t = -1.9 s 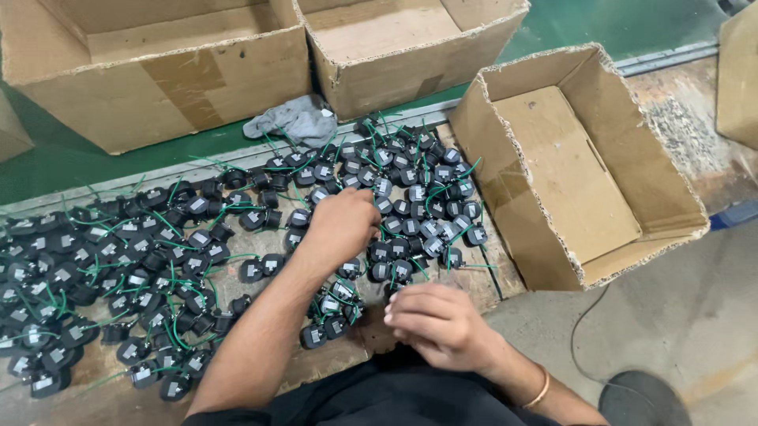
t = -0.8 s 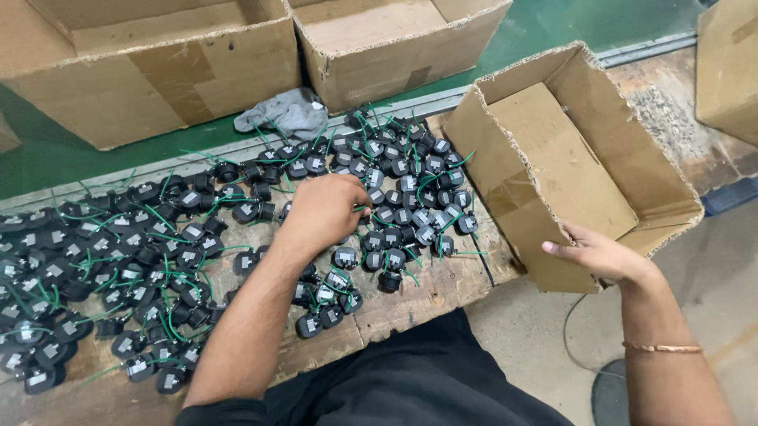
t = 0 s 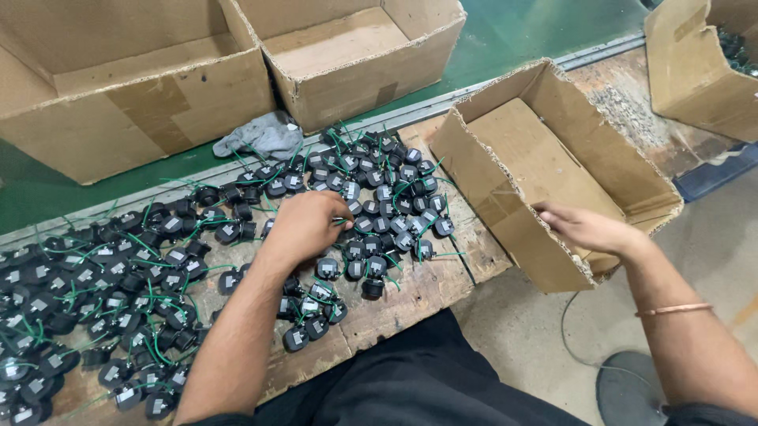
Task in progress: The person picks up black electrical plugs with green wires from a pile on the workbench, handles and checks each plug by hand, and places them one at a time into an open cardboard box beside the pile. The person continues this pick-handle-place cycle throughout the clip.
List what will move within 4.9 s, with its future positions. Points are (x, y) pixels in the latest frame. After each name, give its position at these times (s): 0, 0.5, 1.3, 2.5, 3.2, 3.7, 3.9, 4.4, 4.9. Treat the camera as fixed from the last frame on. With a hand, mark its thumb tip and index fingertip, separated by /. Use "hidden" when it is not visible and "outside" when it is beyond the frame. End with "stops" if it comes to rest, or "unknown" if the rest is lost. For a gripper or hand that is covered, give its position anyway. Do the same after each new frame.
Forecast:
open cardboard box with frayed edges: (554, 178) (558, 172) (716, 161) (521, 140) stops
black plug with green wire: hidden hidden hidden (303, 214) (297, 199) (304, 193) (357, 216) (355, 199) (327, 191)
left hand: (347, 227)/(347, 223) (352, 227)/(354, 224) (348, 209)/(351, 203) (337, 199)/(335, 187) (334, 184)/(329, 172) (337, 183)/(331, 170) (368, 216)/(369, 204) (348, 206)/(338, 188) (291, 222)/(290, 202)
right hand: (538, 218)/(525, 211) (562, 266)/(567, 265) (705, 234)/(696, 229) (489, 206)/(499, 174) (487, 92)/(484, 89) (594, 174)/(607, 126) (416, 272)/(411, 210) (354, 218)/(349, 204) (325, 204)/(311, 170)

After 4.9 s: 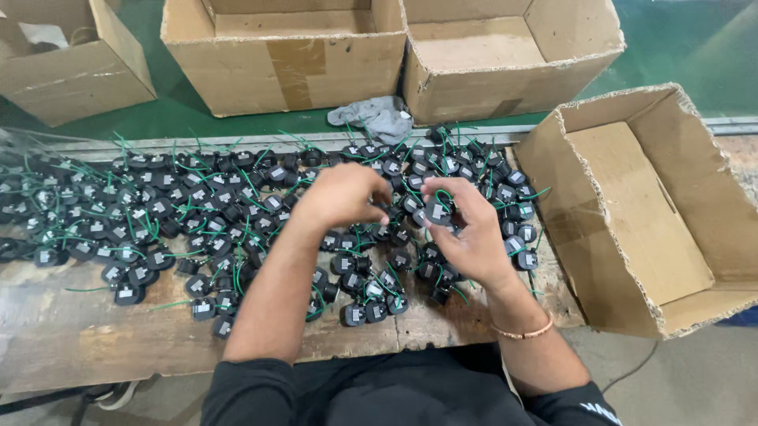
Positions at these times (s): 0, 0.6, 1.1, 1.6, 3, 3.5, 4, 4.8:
black plug with green wire: (436, 211) (404, 205) (411, 193) (421, 184) (464, 160) (447, 180) (475, 190) (487, 176)
left hand: (383, 225)/(388, 205) (409, 177)/(419, 163) (421, 178)/(404, 160) (411, 191)/(404, 172) (397, 163)/(412, 144) (428, 185)/(424, 171) (414, 207)/(412, 184) (401, 217)/(400, 212)
right hand: (428, 221)/(429, 186) (401, 231)/(390, 195) (403, 204)/(407, 181) (404, 201)/(401, 178) (432, 183)/(447, 135) (415, 197)/(428, 165) (435, 186)/(457, 183) (454, 168)/(458, 145)

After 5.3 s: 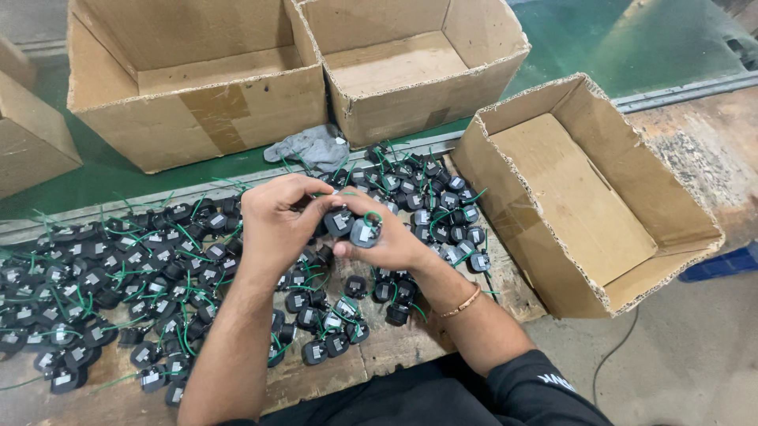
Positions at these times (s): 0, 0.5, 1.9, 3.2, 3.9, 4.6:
black plug with green wire: (365, 231) (385, 212) (393, 206) (386, 233) (462, 330) (505, 249)
black plug with green wire: (339, 221) (358, 202) (365, 203) (358, 231) (432, 324) hidden
left hand: (334, 198)/(328, 188) (336, 189)/(328, 184) (360, 232)/(342, 215) (363, 222)/(360, 198) (422, 325)/(422, 292) (306, 310)/(300, 279)
right hand: (336, 249)/(329, 201) (350, 222)/(340, 194) (363, 224)/(352, 201) (353, 244)/(347, 217) (424, 330)/(419, 302) (527, 184)/(516, 162)

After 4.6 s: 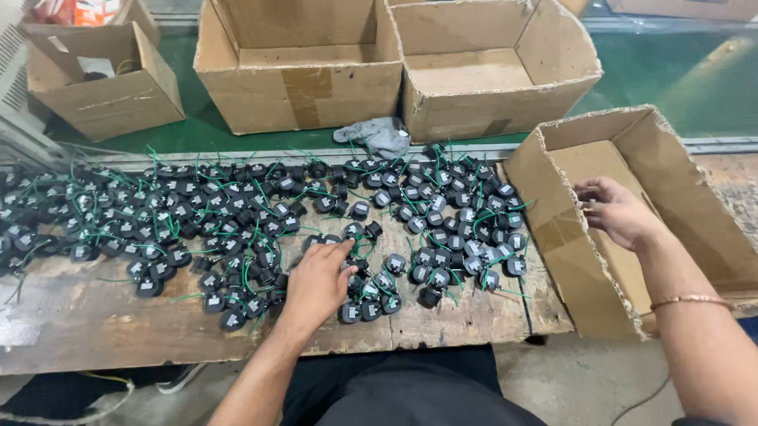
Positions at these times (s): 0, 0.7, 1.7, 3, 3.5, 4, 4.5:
black plug with green wire: (543, 238) (589, 186) stops
black plug with green wire: hidden (403, 309) (451, 274) (425, 291) (413, 307) (654, 226) (667, 281)
left hand: (352, 272)/(351, 244) (406, 286)/(410, 279) (345, 242)/(350, 231) (353, 243)/(359, 231) (414, 302)/(399, 291) (370, 250)/(371, 237) (397, 261)/(405, 252)
right hand: (574, 200)/(567, 178) (392, 328)/(388, 300) (437, 280)/(442, 243) (405, 310)/(406, 275) (398, 312)/(405, 296) (623, 221)/(665, 208) (433, 304)/(430, 250)

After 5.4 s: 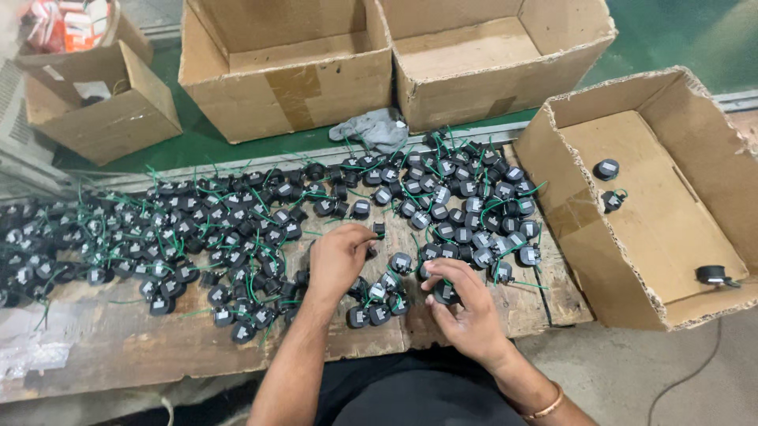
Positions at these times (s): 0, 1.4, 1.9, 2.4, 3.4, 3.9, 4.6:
black plug with green wire: (445, 292) (476, 279) (425, 304) (432, 292) (445, 317) (458, 315) (468, 319)
black plug with green wire: hidden hidden hidden (386, 280) (421, 305) (436, 302) (445, 304)
left hand: (372, 239)/(374, 232) (411, 267)/(415, 258) (421, 291)/(422, 287) (420, 283)/(399, 272) (415, 285)/(419, 278) (392, 320)/(375, 278) (358, 243)/(347, 229)
right hand: (431, 297)/(430, 266) (452, 290)/(455, 260) (410, 314)/(416, 289) (419, 301)/(431, 279) (414, 325)/(418, 298) (425, 320)/(424, 292) (434, 320)/(434, 293)

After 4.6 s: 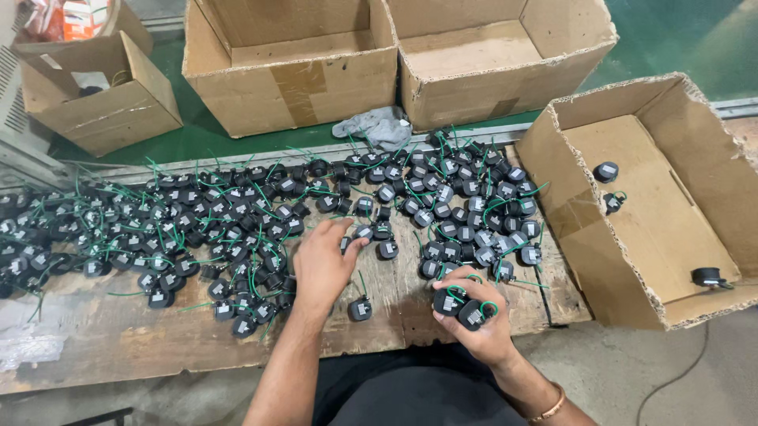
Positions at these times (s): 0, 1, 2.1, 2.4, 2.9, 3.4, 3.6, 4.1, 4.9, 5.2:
black plug with green wire: (473, 315) (448, 284) (620, 167) (620, 167) (620, 167) (620, 167) (620, 167) hidden hidden hidden
black plug with green wire: (448, 301) (427, 271) (631, 228) (631, 228) (631, 228) (631, 228) (631, 228) hidden hidden hidden
black plug with green wire: (347, 245) (411, 295) (670, 240) hidden hidden hidden hidden hidden hidden hidden
bunch of black plugs with green wires: (251, 290) (251, 290) (269, 287) (283, 280) (371, 240) stops
bunch of black plugs with green wires: (162, 258) (162, 258) (162, 258) (162, 258) (162, 258) (150, 260) (168, 253) (274, 244) (278, 255) (278, 255)
left hand: (362, 239)/(351, 226) (402, 273)/(410, 264) (260, 344)/(212, 311) (303, 325)/(239, 276) (383, 273)/(334, 211) (152, 224)/(97, 214) (177, 218)/(144, 207) (275, 240)/(245, 226) (11, 196)/outside (42, 200)/outside
right hand: (438, 316)/(438, 289) (429, 287)/(420, 265) (685, 240)/(692, 235) (488, 323)/(489, 314) (375, 319)/(370, 310) (387, 314)/(380, 308) (391, 322)/(379, 313) (327, 353)/(308, 348) (322, 358)/(293, 343) (318, 353)/(293, 339)

